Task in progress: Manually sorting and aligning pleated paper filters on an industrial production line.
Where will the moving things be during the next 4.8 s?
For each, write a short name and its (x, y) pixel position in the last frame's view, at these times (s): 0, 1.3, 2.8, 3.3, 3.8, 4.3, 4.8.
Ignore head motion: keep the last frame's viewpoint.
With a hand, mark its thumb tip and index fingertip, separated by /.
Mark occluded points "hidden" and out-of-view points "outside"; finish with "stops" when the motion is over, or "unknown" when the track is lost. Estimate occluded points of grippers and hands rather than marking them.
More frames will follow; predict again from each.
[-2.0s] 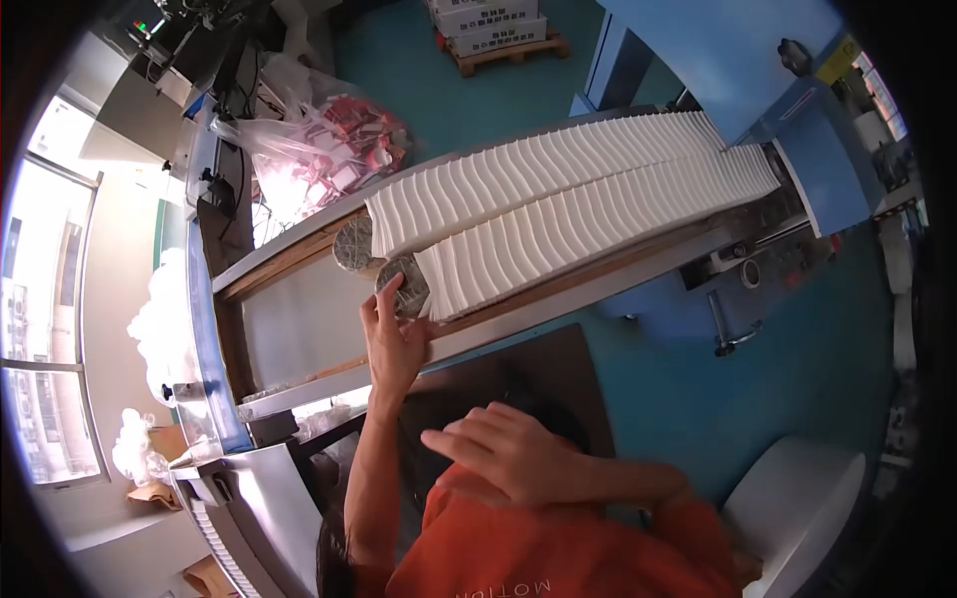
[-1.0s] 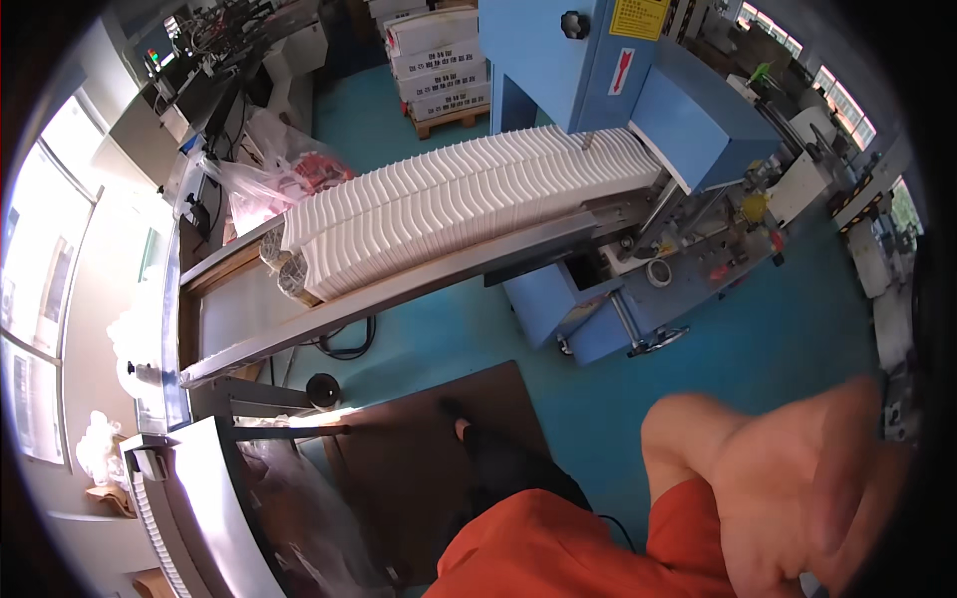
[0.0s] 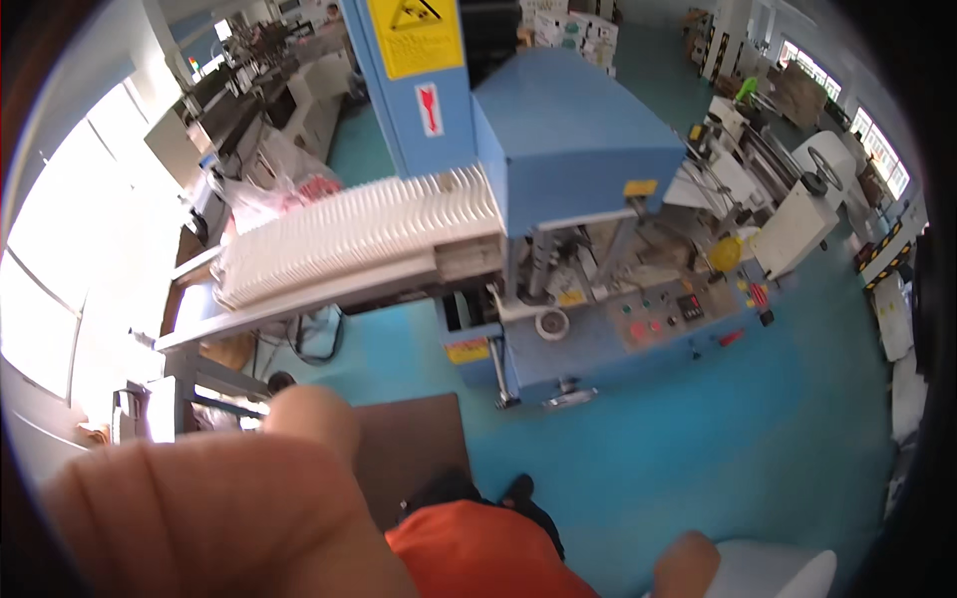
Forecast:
small stack of white folded paper: hidden hidden hidden hidden (336, 197) (351, 230) (355, 277)
left hand: (295, 589)/(130, 524) (359, 221)/(362, 207) (357, 231)/(358, 214) (357, 232)/(359, 212) (327, 214)/(328, 190) (345, 246)/(346, 219) (342, 268)/(357, 260)

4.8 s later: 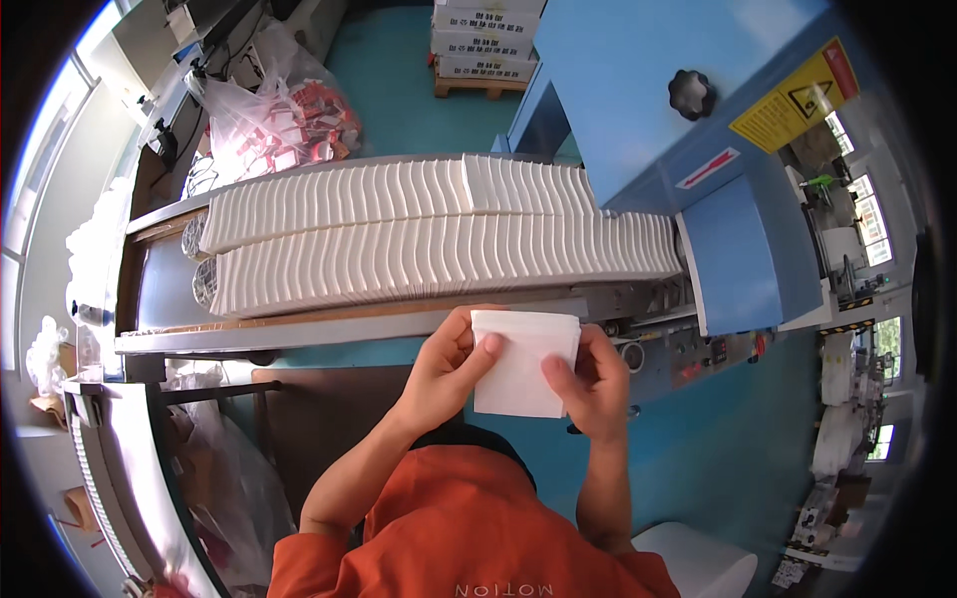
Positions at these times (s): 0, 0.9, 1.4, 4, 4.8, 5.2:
small stack of white folded paper: (523, 362) (442, 457) (203, 395) hidden hidden hidden
left hand: (498, 344)/(505, 319) (404, 448)/(436, 443) (197, 405)/(199, 395) (400, 269)/(437, 228) (320, 222)/(320, 195) (332, 246)/(336, 201)
right hand: (540, 367)/(553, 341) (493, 431)/(472, 409) (218, 386)/(224, 369) (468, 253)/(483, 230) (561, 376)/(561, 387) (528, 386)/(522, 395)

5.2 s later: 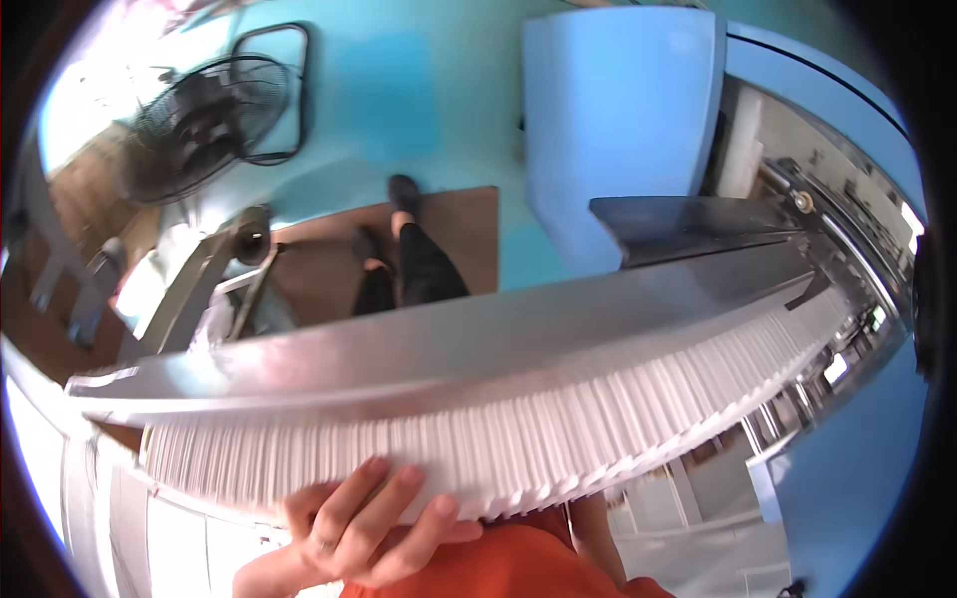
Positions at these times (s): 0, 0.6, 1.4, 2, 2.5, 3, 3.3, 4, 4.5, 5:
thin stack of white folded paper: hidden hidden hidden hidden hidden (603, 508) (603, 513) (715, 451) (766, 379) (792, 331)
left hand: (464, 529)/(442, 498) (515, 477)/(548, 479) (621, 430)/(668, 438) (596, 421)/(645, 425) (602, 418)/(643, 423) (573, 515)/(629, 464) (590, 517)/(601, 495) (708, 461)/(715, 442) (762, 389)/(762, 375) (786, 343)/(788, 331)
right hand: (612, 410)/(601, 391) (622, 384)/(607, 360) (653, 429)/(687, 450) (662, 414)/(681, 427) (649, 401)/(663, 420) (638, 527)/(646, 519) (630, 521)/(640, 515) (688, 541)/(696, 539) (768, 510)/(769, 509) (898, 289)/(909, 285)

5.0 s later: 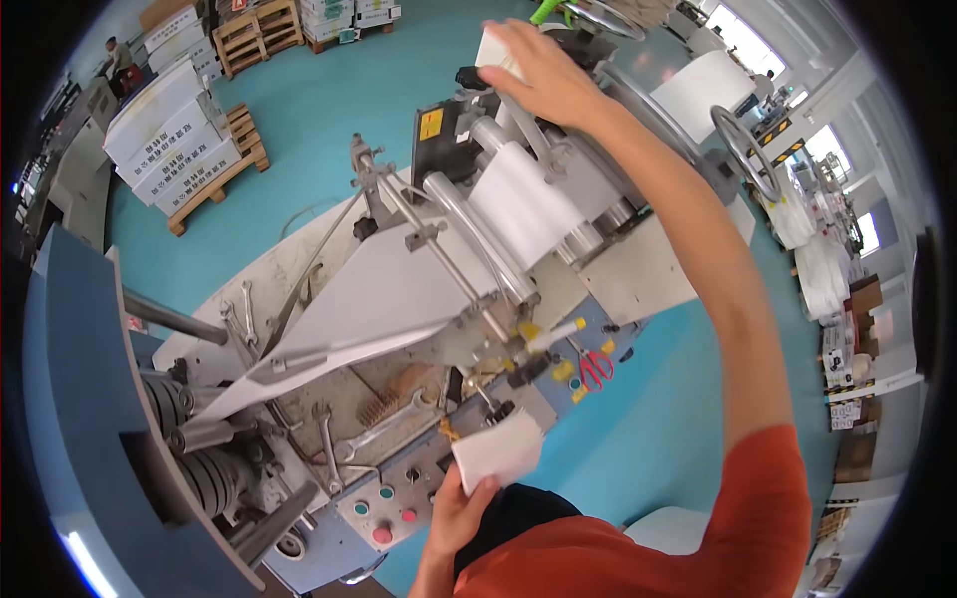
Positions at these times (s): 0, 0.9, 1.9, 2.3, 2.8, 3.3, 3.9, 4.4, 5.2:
thin stack of white folded paper: (498, 451) (468, 386) outside outside outside outside outside outside outside
black machine adjustment knob: (501, 414) (501, 414) (501, 414) (501, 414) (501, 414) (512, 379) (523, 343) (520, 346) (515, 349)
left hand: (490, 482)/(486, 460) (462, 477)/(437, 456) outside/(495, 597) outside outside outside outside outside outside
right hand: (491, 79)/(491, 39) (421, 86)/(442, 86) (488, 458)/(487, 452) outside outside (353, 567)/(354, 550) (504, 361)/(518, 336) (499, 369)/(523, 354) (500, 365)/(523, 348)

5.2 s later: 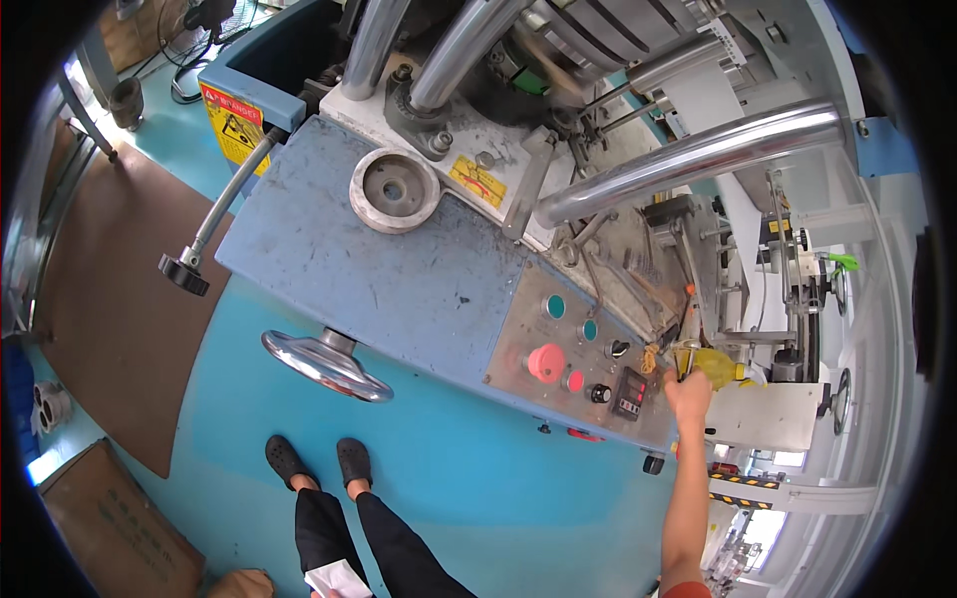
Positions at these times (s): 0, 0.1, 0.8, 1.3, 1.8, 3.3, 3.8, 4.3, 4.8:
thin stack of white folded paper: (338, 582) (338, 583) (278, 571) (67, 402) hidden hidden hidden hidden hidden
left hand: (337, 593)/(321, 591) (336, 593)/(321, 591) (285, 560)/(275, 557) (126, 422)/(132, 420) unknown
right hand: (670, 370)/(687, 378) (670, 370)/(687, 378) (652, 379)/(682, 369) (173, 429)/(177, 395) (74, 180)/(88, 162) unknown

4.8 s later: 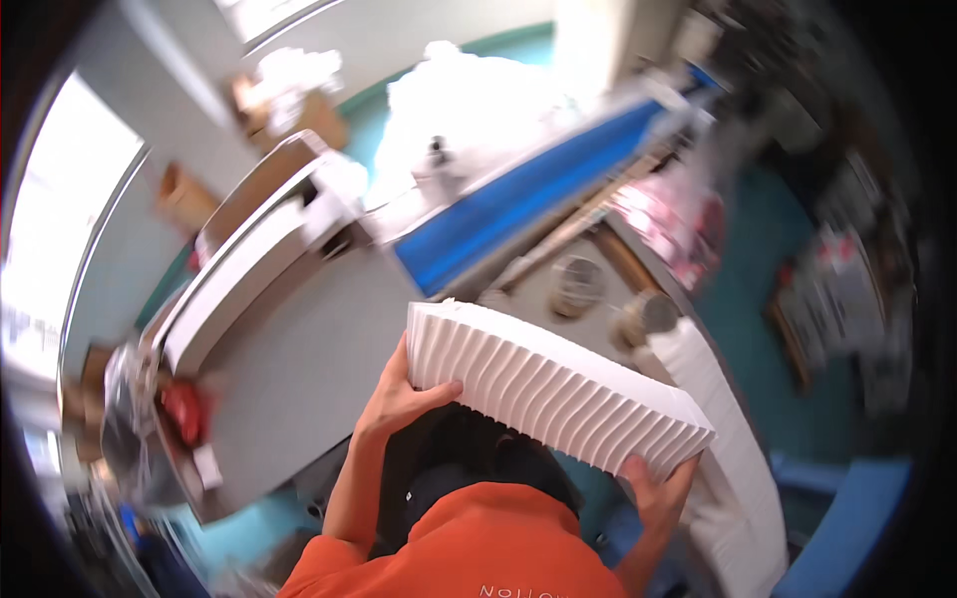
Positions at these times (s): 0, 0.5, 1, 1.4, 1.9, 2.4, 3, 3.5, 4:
tape-wrapped cylindrical weight: (574, 286) (574, 286) (569, 288) (674, 454) (681, 523) (681, 523) hidden hidden hidden
long row of white folded paper: (553, 387) (337, 402) (311, 362) (302, 362) (327, 357) (351, 348) (360, 389) (351, 391) (339, 386)
square stack of white folded paper: hidden hidden hidden hidden hidden hidden (362, 330) (412, 278) (448, 214)
left hand: (455, 390)/(431, 336) (350, 485)/(328, 486) (336, 428)/(351, 420) (328, 425)/(341, 418) (343, 436)/(351, 425) (270, 293)/(244, 286) (259, 395)/(248, 422) (255, 427)/(239, 447) (254, 419)/(237, 440)
right hand: (628, 461)/(671, 421) (302, 335)/(283, 303) (556, 277)/(585, 252) (661, 433)/(701, 449) (403, 447)/(439, 426) (360, 418)/(365, 416) (388, 333)/(407, 305) (416, 294)/(421, 293) (377, 297)/(384, 305)

